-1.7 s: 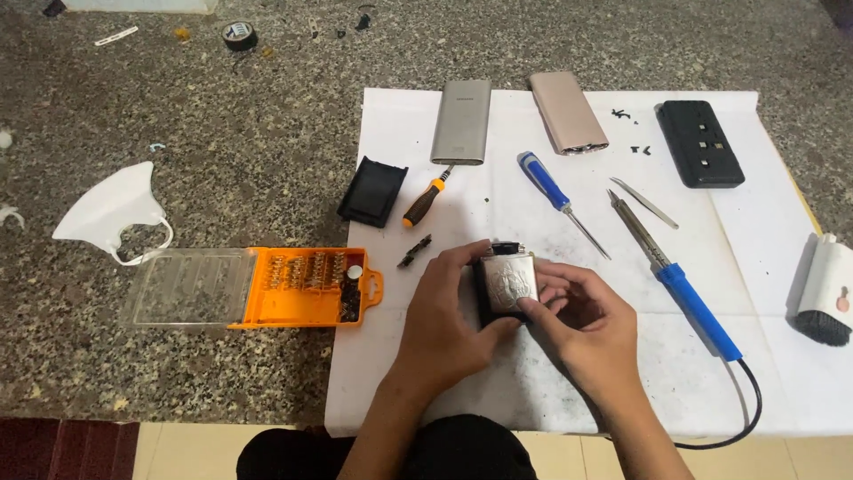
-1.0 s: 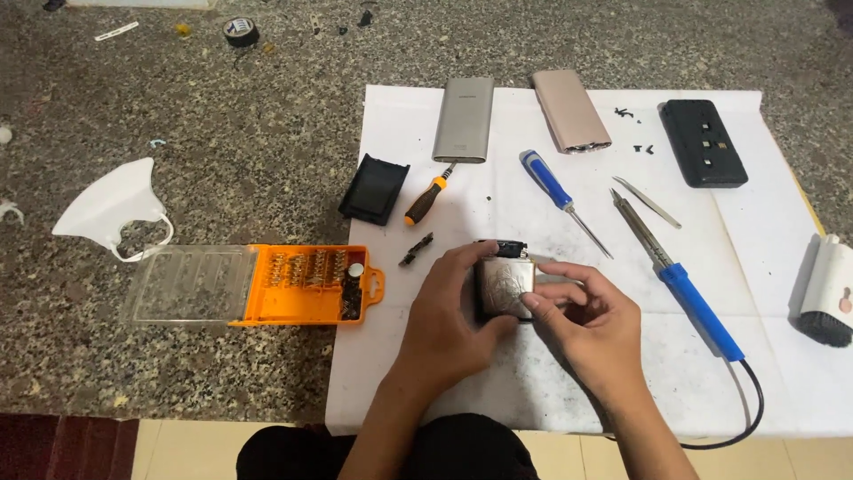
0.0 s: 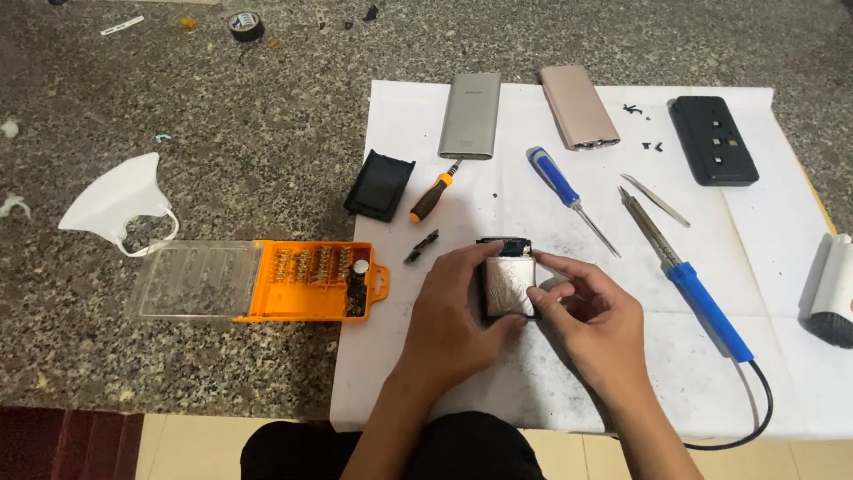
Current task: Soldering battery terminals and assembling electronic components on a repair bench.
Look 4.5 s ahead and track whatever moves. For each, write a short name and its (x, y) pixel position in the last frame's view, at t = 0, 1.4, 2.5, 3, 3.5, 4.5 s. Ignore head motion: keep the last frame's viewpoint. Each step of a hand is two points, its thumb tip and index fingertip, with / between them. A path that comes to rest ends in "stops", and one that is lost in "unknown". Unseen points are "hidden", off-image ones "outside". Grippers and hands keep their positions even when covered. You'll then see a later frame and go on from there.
silver pouch battery with yellow edges: (509, 285) (578, 254) (569, 247) (548, 205) stops
black plastic housing tray: (504, 279) (518, 282) (485, 246) (488, 240) (484, 236) (500, 248)
orange and black screwdriver: (431, 196) (431, 196) (431, 196) (431, 196) (431, 196) (448, 179)
small circuit board with USB ports: (422, 247) (422, 247) (422, 247) (422, 247) (432, 238) (493, 181)
left hand: (518, 320)/(500, 249) (547, 342)/(511, 252) (494, 292)/(482, 251) (476, 287)/(478, 247) (433, 269)/(427, 229) (451, 205)/(462, 188)
right hand: (531, 291)/(537, 258) (594, 267)/(621, 256) (559, 274)/(563, 261) (541, 228)/(536, 221) (507, 248)/(516, 226) (528, 267)/(512, 245)

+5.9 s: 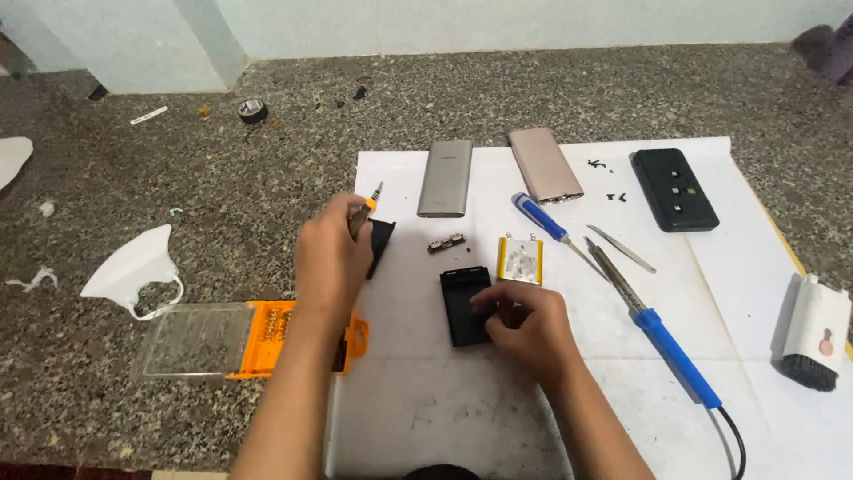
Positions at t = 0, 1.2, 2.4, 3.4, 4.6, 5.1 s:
orange and black screwdriver: (363, 213) (410, 245) (435, 365) (284, 359) (291, 361) (292, 360)
small metal screwdriver bit: (380, 187) (405, 210) (471, 344) hidden hidden hidden
left hand: (363, 228)/(360, 209) (415, 270)/(401, 248) (432, 383)/(429, 354) (261, 381)/(284, 341) (253, 389)/(287, 350) (244, 392)/(283, 350)
right hand: (496, 324)/(476, 305) (493, 314)/(476, 310) (476, 332)/(462, 331) (471, 324)/(463, 318) stops

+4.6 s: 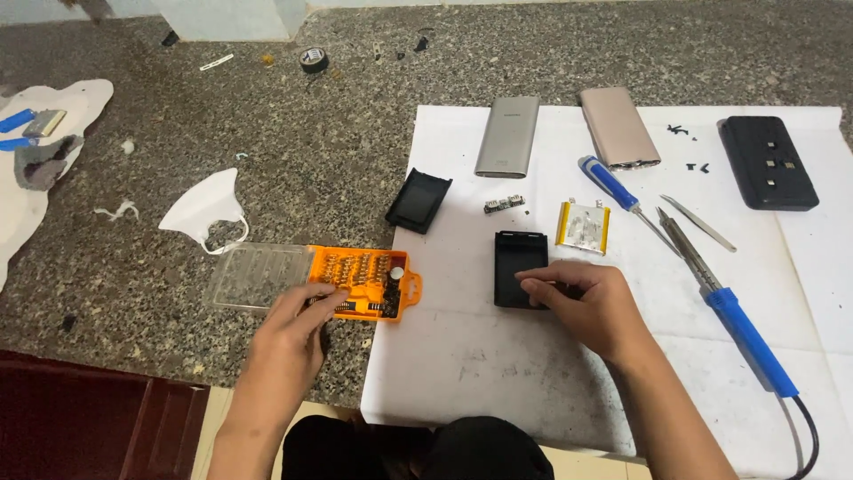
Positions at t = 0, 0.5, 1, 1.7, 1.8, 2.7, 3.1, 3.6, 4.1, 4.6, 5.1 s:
orange screwdriver bit case with clear lid: (317, 280) (317, 280) (317, 280) (317, 280) (317, 280) (317, 280) (318, 279) (317, 278) (313, 279) (308, 281) (298, 282)
left hand: (313, 326)/(347, 293) (306, 327)/(343, 292) (310, 327)/(348, 293) (341, 320)/(342, 283) (347, 326)/(327, 273) (340, 324)/(351, 290) (340, 315)/(349, 288) (361, 329)/(363, 295) (361, 318)/(361, 296) (358, 315)/(354, 299) (354, 331)/(344, 316)
right hand: (527, 285)/(518, 280) (526, 286)/(518, 280) (528, 286)/(517, 280) (526, 286)/(517, 282) (526, 287)/(517, 281) (526, 286)/(519, 282) (526, 285)/(517, 281) (526, 286)/(518, 280) (546, 272)/(530, 254) (503, 292)/(508, 285) (404, 333)/(395, 330)

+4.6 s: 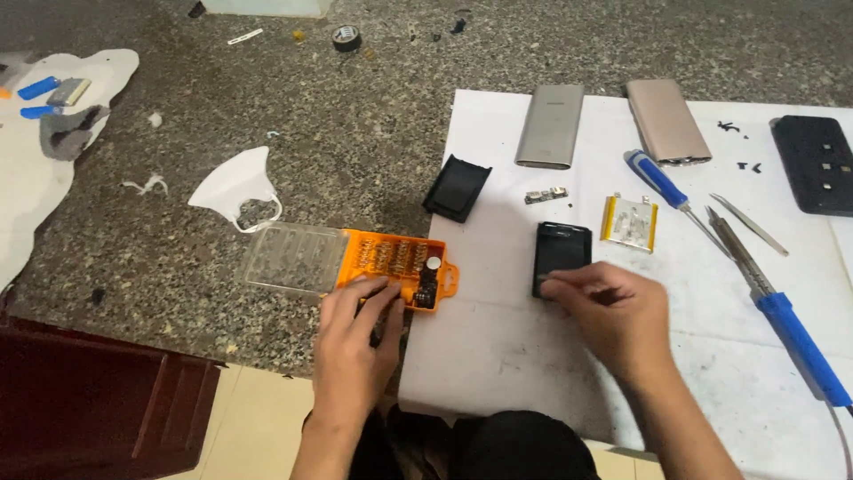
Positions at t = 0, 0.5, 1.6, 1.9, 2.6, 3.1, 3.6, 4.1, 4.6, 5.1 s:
orange and black screwdriver: (384, 289) (359, 291) (421, 286) stops
small metal screwdriver bit: hidden (431, 320) (435, 316) (415, 306) (369, 283) hidden hidden hidden hidden hidden
left hand: (400, 303)/(397, 287) (398, 319)/(390, 303) (409, 331)/(424, 308) (380, 313)/(377, 293) (367, 300)/(361, 281) (414, 276)/(421, 267) (411, 280)/(416, 261) (414, 289)/(419, 265) (421, 293)/(418, 273) (450, 303)/(419, 276)
right hand: (548, 286)/(554, 279) (444, 324)/(434, 319) (442, 331)/(438, 330) (444, 324)/(440, 326) stops

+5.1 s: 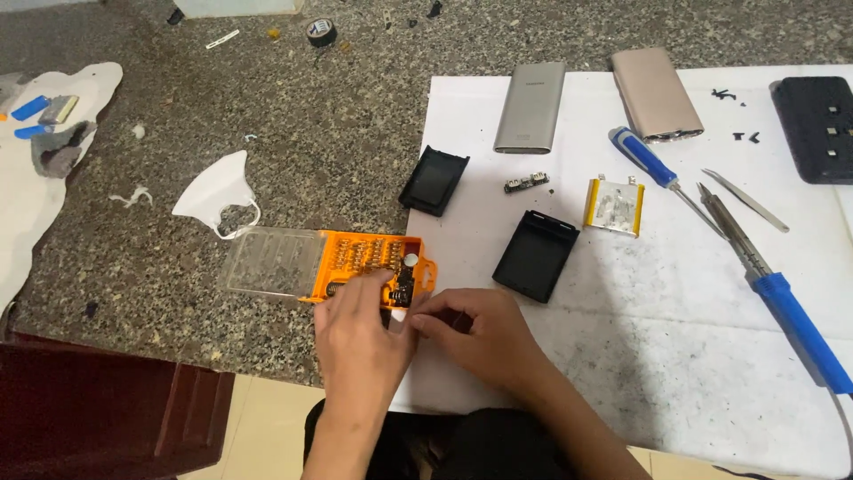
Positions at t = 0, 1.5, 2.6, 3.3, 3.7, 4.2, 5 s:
left hand: (423, 301)/(390, 275) (413, 302)/(377, 265) (396, 286)/(383, 275) (395, 272)/(383, 278) (392, 272)/(382, 274) (384, 263)/(384, 265) (393, 277)/(400, 262)

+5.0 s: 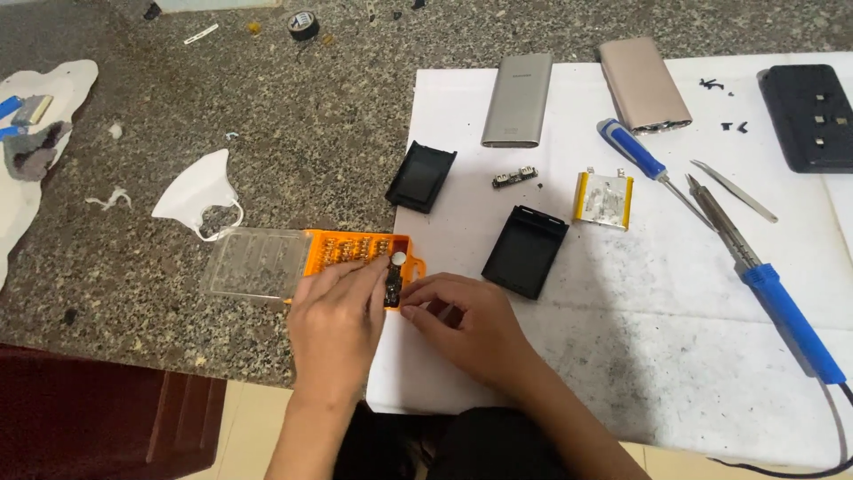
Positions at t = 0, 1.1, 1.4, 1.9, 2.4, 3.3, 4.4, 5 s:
orange screwdriver bit case with clear lid: (312, 267) (312, 267) (312, 267) (312, 267) (312, 267) (314, 264) (284, 248) (283, 248)
left hand: (380, 274)/(387, 259) (381, 284)/(376, 271) (393, 288)/(377, 272) (392, 288)/(379, 268) (392, 290)/(373, 279) (374, 317)/(344, 276) (338, 288)/(315, 250) (527, 274)/(505, 206)
right hand: (407, 310)/(402, 311) (407, 308)/(404, 311) (406, 309)/(403, 312) (405, 311)/(401, 309) (406, 311)/(401, 309) (407, 306)/(405, 305) (557, 313)/(550, 305) (640, 301)/(632, 299)

